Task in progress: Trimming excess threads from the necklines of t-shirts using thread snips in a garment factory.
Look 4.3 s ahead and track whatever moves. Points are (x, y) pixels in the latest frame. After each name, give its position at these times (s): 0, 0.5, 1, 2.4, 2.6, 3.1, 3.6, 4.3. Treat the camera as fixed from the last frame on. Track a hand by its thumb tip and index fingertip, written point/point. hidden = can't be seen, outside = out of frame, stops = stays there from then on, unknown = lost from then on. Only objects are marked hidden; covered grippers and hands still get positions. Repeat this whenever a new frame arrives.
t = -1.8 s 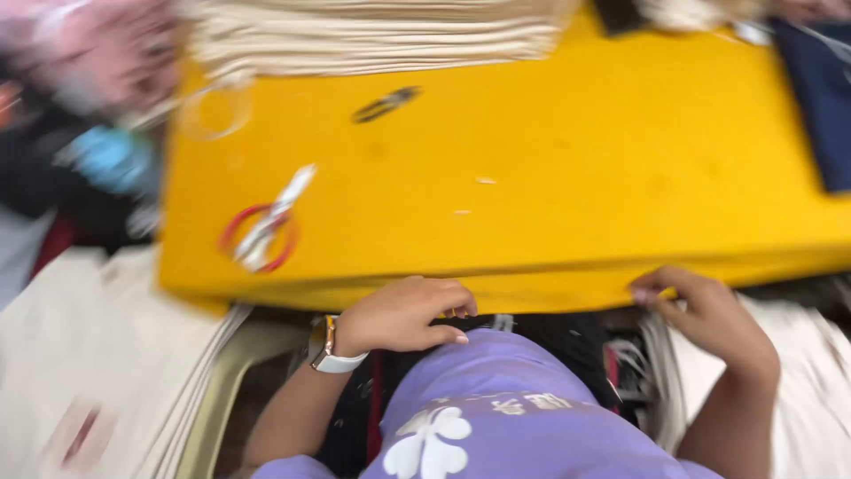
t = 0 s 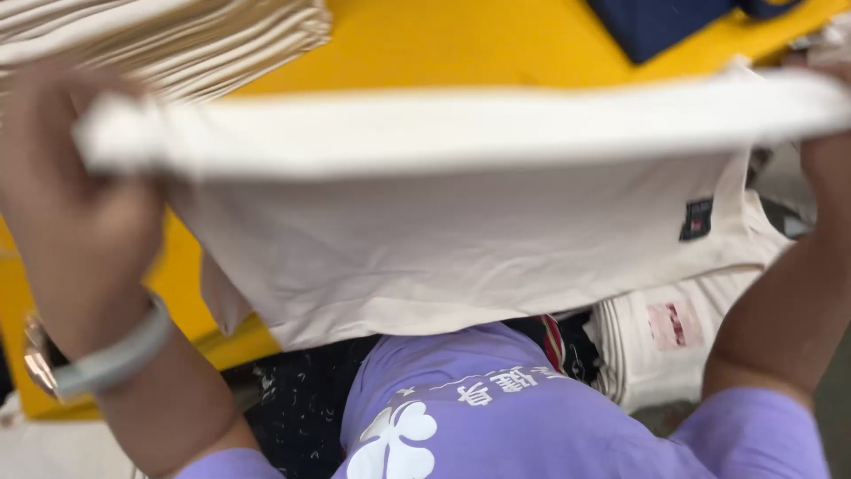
cream FUBU t-shirt: (465, 213) (346, 81) (348, 154) (346, 152) (339, 149) (366, 161) (368, 154) (360, 144)
black thread snips: (163, 119) (163, 119) (163, 119) (163, 119) (163, 119) (191, 123) (214, 88) (240, 90)
left hand: (129, 181)/(133, 100) (110, 275)/(110, 238) (247, 121)/(249, 118) (241, 120)/(255, 134) (233, 124)/(249, 140) (203, 142)/(176, 136) (268, 119)/(245, 103) (276, 114)/(270, 117)

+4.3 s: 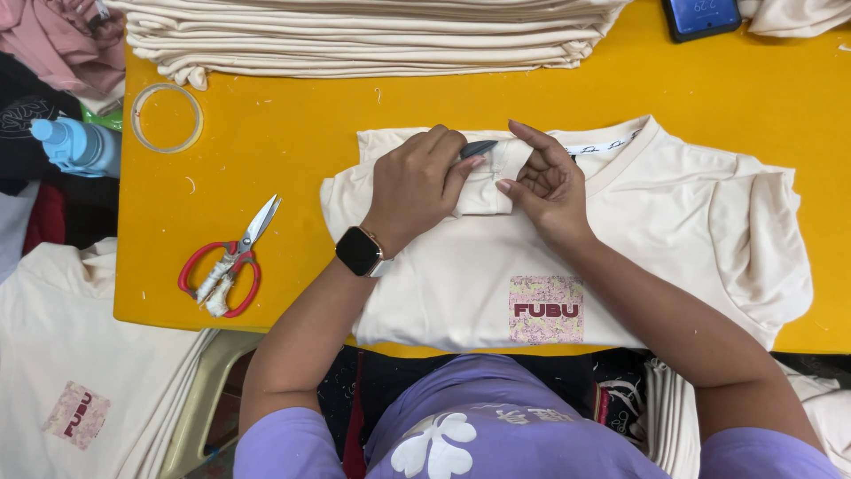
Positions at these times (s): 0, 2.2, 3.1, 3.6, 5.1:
cream FUBU t-shirt: (558, 246) (546, 277) (538, 260) (540, 246) (549, 247)
black thread snips: (471, 150) (478, 139) (551, 139) (523, 91) (465, 91)
left hand: (475, 157)/(461, 148) (482, 132)/(464, 124) (554, 140)/(543, 128) (532, 98)/(523, 90) (477, 107)/(460, 94)

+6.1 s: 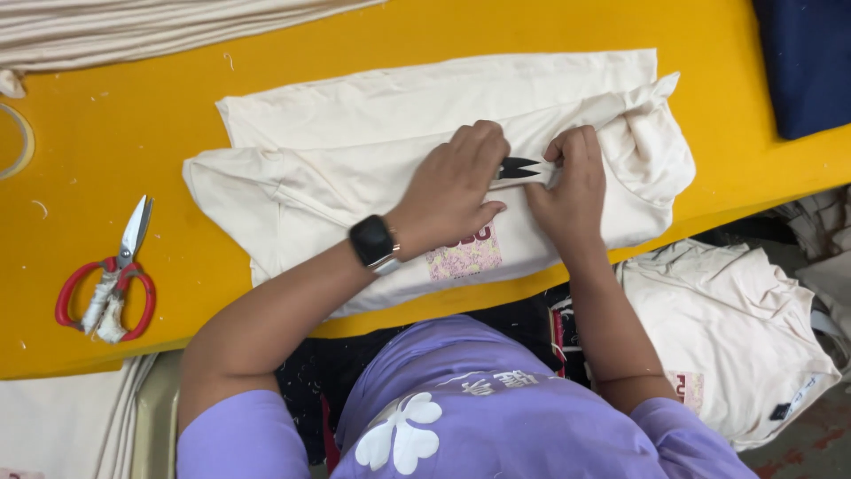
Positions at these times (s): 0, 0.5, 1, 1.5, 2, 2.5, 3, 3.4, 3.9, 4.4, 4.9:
black thread snips: (509, 169) (459, 118) (469, 122) (518, 173) (506, 153) (479, 138) (476, 150) (494, 166) (405, 75) (448, 128) (369, 197)
left hand: (490, 193)/(505, 153) (483, 127)/(487, 101) (478, 140)/(480, 120) (496, 145)/(504, 148) (478, 137)/(500, 137) (484, 150)/(476, 137) (479, 159)/(473, 146) (488, 172)/(479, 157) (431, 86)/(414, 92) (447, 151)/(446, 129) (351, 223)/(348, 196)
right hand: (538, 167)/(555, 161) (551, 146)/(550, 126) (504, 165)/(508, 155) (500, 176)/(508, 172) (500, 178)/(509, 176) (488, 185)/(495, 162) (512, 160)/(508, 169) (518, 156)/(517, 166) (539, 175)/(557, 170) (546, 170)/(560, 165) (579, 155)/(597, 146)

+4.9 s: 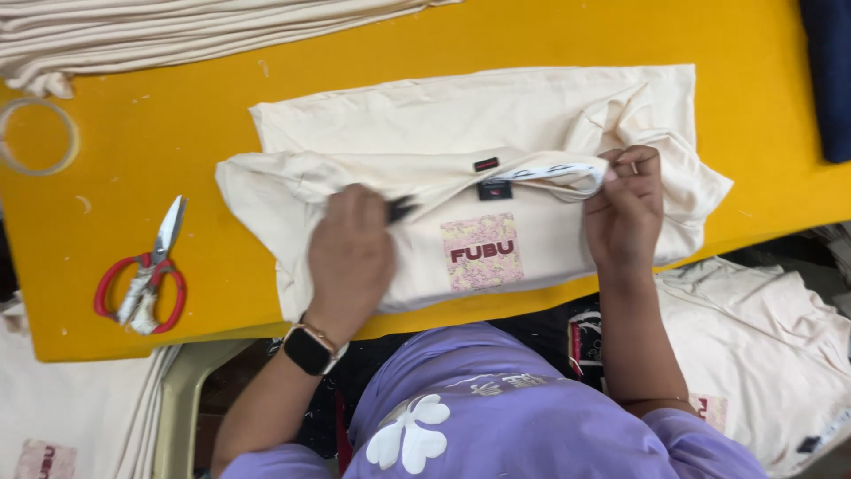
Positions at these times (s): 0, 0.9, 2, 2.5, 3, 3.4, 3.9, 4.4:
cream FUBU t-shirt: (472, 186) (489, 189) (467, 194) (475, 212) (475, 211) (484, 202) stops
black thread snips: (396, 209) (353, 181) (574, 244) (460, 111) (457, 106) (470, 162) (508, 208) (495, 215)
left hand: (378, 234)/(376, 207) (382, 193)/(366, 171) (557, 246)/(583, 225) (476, 110)/(465, 108) (491, 97)/(475, 107) (506, 175)/(497, 149) (521, 225)/(517, 209) (510, 236)/(491, 197)
right hand: (611, 173)/(630, 165) (635, 156)/(654, 137) (593, 178)/(616, 174) (579, 204)/(543, 200) (560, 222)/(540, 228) (524, 244)/(539, 228) (525, 237)/(536, 230) (520, 244)/(533, 234)

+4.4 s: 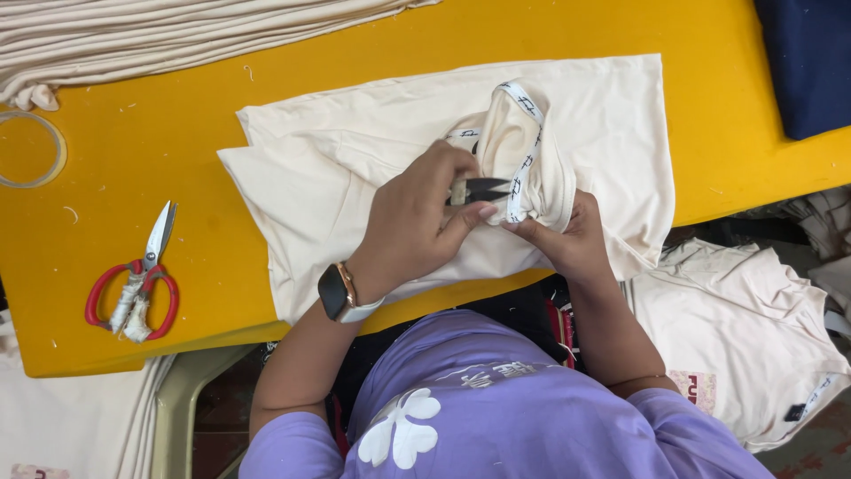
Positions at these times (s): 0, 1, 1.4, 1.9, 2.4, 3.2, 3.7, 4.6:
black thread snips: (479, 190) (481, 214) (485, 213) (480, 211) (464, 197) (475, 197) (488, 203) (483, 214)
left hand: (495, 209)/(474, 174) (487, 223)/(474, 202) (490, 223)/(476, 204) (486, 220)/(471, 200) (490, 219)/(478, 193) (487, 205)/(484, 197) (490, 206)/(486, 199) (495, 226)/(476, 206)

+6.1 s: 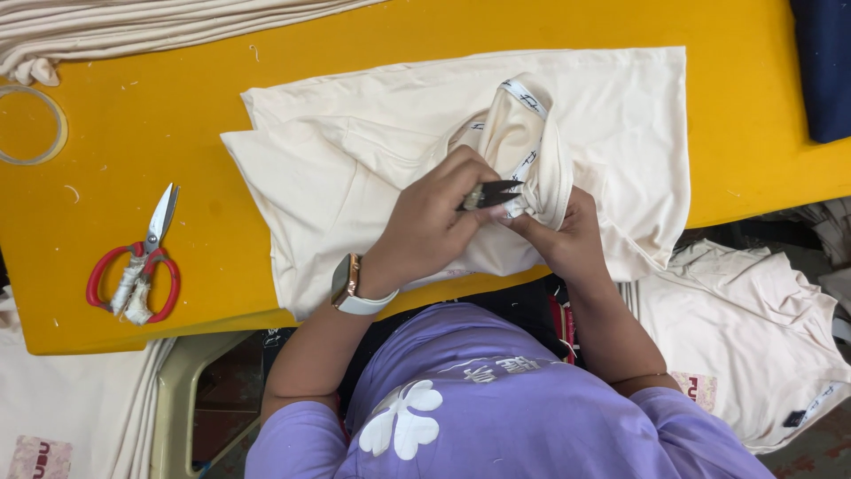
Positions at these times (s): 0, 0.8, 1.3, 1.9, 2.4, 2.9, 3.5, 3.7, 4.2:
cream FUBU t-shirt: (471, 173) (470, 174) (471, 175) (479, 176) (487, 170) (486, 169) (471, 187) (465, 198) (482, 152)
black thread snips: (491, 194) (487, 204) (402, 144) (359, 256) (261, 192) (270, 209) (268, 264) (189, 280) outside
left hand: (500, 202)/(497, 195) (492, 212)/(479, 194) (408, 173)/(393, 151) (369, 254)/(372, 240) (271, 188)/(268, 192) (295, 201)/(286, 208) (278, 242)/(240, 190) (191, 221)/(217, 196) (261, 26)/outside
right hand: (504, 216)/(512, 210) (508, 219)/(519, 209) (620, 163)/(636, 146) (411, 198)/(396, 194) (418, 154)/(418, 173) (406, 191)/(399, 192) (637, 227)/(657, 232) (570, 326)/(561, 298) outside

